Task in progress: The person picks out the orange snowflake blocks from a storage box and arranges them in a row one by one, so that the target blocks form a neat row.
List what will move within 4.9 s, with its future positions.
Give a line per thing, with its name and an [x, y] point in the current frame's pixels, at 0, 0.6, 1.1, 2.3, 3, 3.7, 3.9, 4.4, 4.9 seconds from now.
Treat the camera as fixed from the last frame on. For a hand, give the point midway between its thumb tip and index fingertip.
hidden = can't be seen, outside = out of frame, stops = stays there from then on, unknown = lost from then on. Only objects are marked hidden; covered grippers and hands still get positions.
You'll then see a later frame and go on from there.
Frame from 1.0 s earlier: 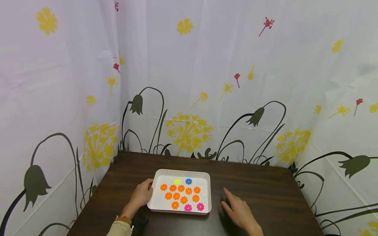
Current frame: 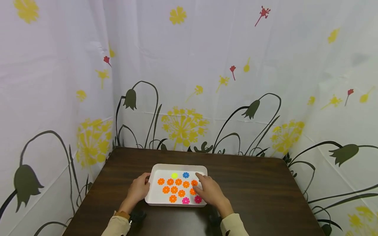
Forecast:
orange snowflake block: [194, 183] [194, 183] [194, 183] [193, 183] [193, 183] [193, 177] [196, 175] [206, 174] [219, 178]
right hand: [187, 179] [184, 177] [184, 181] [185, 181] [186, 182] [185, 177] [187, 175] [198, 173] [211, 177]

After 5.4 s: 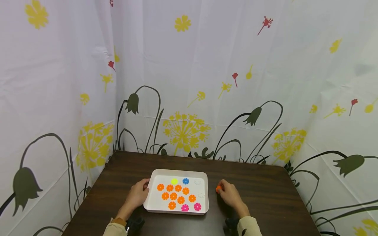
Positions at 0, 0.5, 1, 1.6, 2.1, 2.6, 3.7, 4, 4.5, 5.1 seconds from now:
right hand: [210, 187] [209, 187] [208, 187] [208, 183] [203, 180] [195, 180] [183, 188] [182, 193] [184, 198] [184, 198]

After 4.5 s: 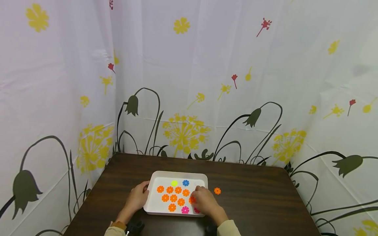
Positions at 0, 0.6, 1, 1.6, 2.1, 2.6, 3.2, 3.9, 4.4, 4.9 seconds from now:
orange snowflake block: [192, 200] [192, 200] [192, 200] [193, 195] [198, 191] [206, 188] [218, 189] [227, 190] stops
right hand: [185, 200] [185, 200] [182, 201] [184, 194] [190, 189] [198, 185] [210, 186] [218, 187] stops

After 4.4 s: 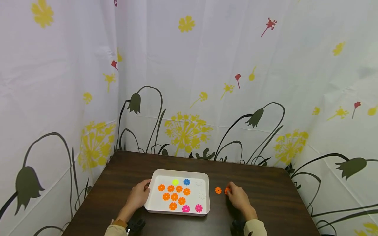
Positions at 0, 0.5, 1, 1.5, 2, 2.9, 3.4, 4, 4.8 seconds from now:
right hand: [219, 188] [220, 188] [219, 188] [219, 187] [219, 185] [196, 179] [187, 184] [182, 190] [180, 192]

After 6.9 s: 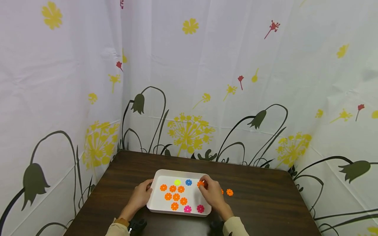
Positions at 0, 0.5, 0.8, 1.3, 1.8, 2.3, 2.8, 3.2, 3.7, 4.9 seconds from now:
orange snowflake block: [201, 184] [219, 184] [229, 184] [236, 186] [241, 191] [240, 193] stops
right hand: [193, 182] [210, 182] [220, 182] [228, 184] [233, 188] [232, 190] [232, 190] [232, 190] [231, 190] [202, 175]

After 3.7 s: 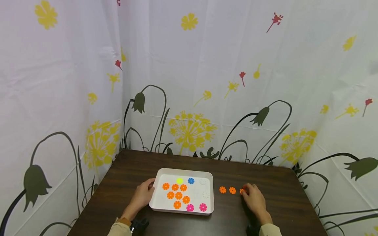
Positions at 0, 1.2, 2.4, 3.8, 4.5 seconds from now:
right hand: [234, 188] [204, 174] [184, 181] [177, 197] [178, 198]

